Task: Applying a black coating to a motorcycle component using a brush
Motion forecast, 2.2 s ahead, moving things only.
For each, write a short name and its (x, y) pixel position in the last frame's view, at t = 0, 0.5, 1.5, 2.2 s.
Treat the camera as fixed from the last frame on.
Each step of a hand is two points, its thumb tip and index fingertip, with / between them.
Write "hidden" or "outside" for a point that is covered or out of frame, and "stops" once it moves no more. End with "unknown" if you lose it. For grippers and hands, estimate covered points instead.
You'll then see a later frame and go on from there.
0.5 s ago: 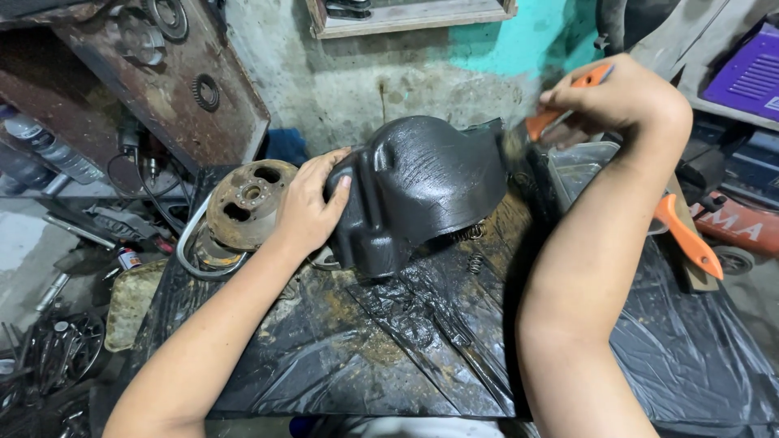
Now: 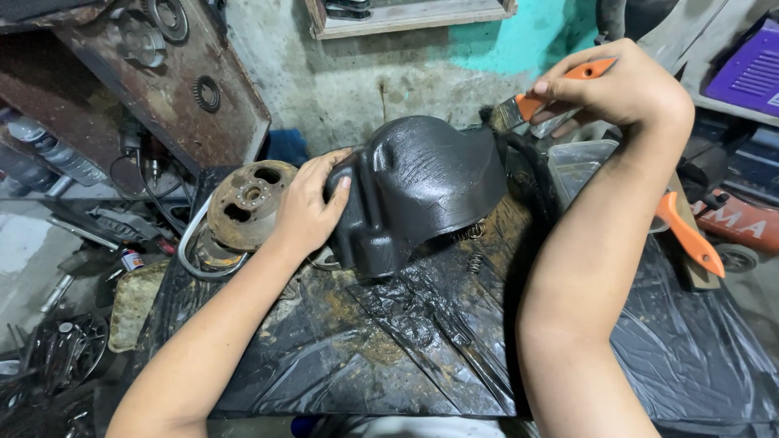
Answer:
orange-handled paintbrush: (548, 91) (548, 125) (476, 160) (431, 182)
right hand: (534, 90)/(540, 97) (538, 127)/(534, 136) (453, 177)/(478, 186) (397, 204)/(405, 211)

